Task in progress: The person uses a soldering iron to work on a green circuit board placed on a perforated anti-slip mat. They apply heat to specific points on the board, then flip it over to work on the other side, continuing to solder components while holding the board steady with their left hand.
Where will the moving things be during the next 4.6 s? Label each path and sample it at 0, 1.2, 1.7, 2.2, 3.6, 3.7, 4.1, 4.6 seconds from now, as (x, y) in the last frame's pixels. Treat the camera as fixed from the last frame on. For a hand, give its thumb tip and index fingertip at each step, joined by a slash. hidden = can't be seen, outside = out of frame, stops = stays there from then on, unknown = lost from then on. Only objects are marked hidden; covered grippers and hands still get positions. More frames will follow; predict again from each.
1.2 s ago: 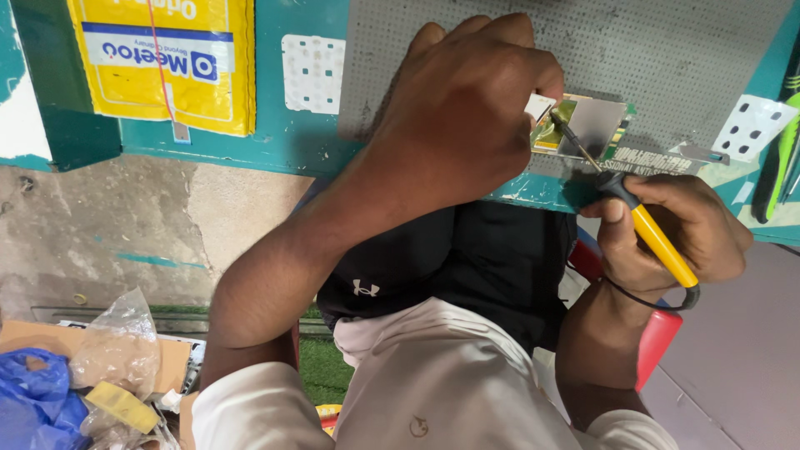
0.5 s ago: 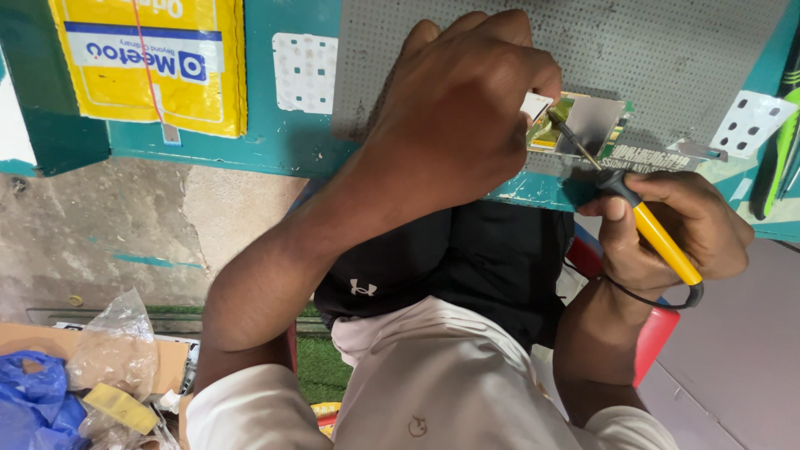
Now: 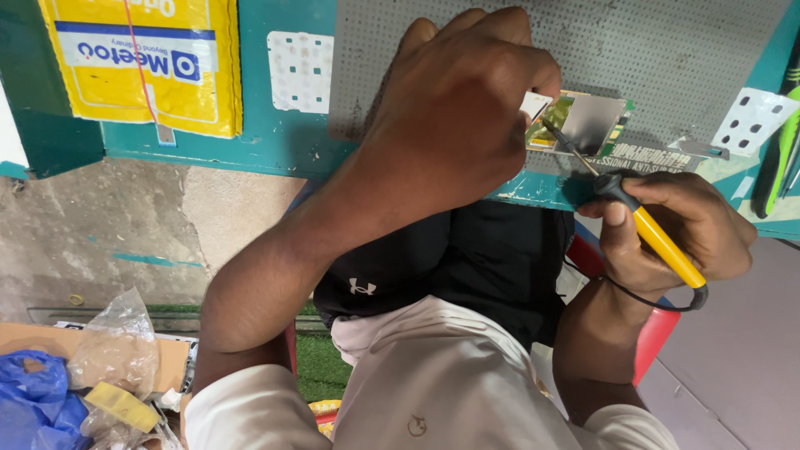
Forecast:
yellow-handled soldering iron: (649, 228) (678, 241) (637, 237) (628, 231) stops
left hand: (513, 117)/(543, 98) (535, 125)/(556, 97) (540, 126)/(562, 99) (537, 128)/(561, 99) (532, 129)/(551, 107) (534, 129)/(551, 107) (532, 129)/(551, 110) (535, 130)/(558, 107)
right hand: (609, 191)/(639, 178) (652, 235)/(685, 201) (596, 212)/(626, 200) (585, 202)/(618, 195) (585, 196)/(611, 186) (583, 196)/(609, 186) (585, 198)/(609, 187) (585, 203)/(604, 193)

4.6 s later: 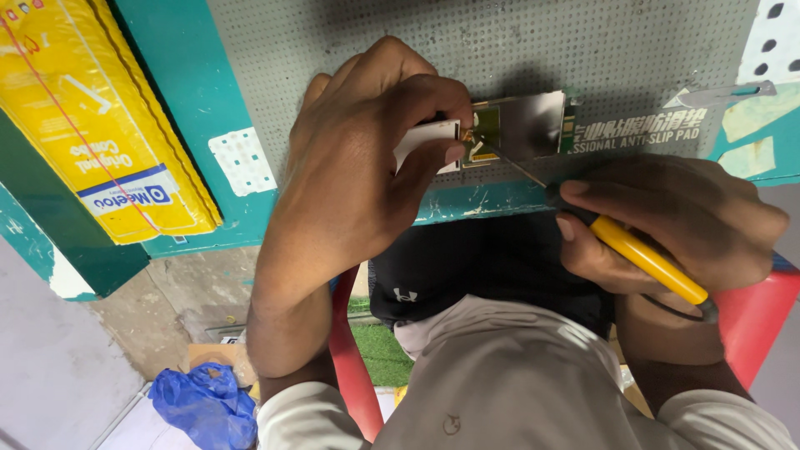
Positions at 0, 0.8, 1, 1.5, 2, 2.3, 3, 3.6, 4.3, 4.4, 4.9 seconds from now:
yellow-handled soldering iron: (610, 233) (612, 230) (613, 230) (611, 226) (613, 227) (615, 222) (622, 234) (620, 228) (625, 223) stops
left hand: (448, 152)/(457, 127) (454, 147)/(463, 120) (454, 148)/(463, 121) (451, 149)/(462, 118) (449, 149)/(460, 115) (448, 147)/(459, 114) (448, 152)/(453, 134) (467, 167)/(446, 125) (468, 172)/(444, 129) (470, 173)/(446, 130) (475, 175)/(444, 128)
right hand: (558, 203)/(578, 188) (558, 201)/(583, 180) (558, 199)/(582, 180) (559, 200)/(583, 180) (554, 200)/(584, 184) (560, 198)/(586, 183) (569, 200)/(596, 175) (567, 192)/(597, 168) (574, 188)/(600, 161) stops

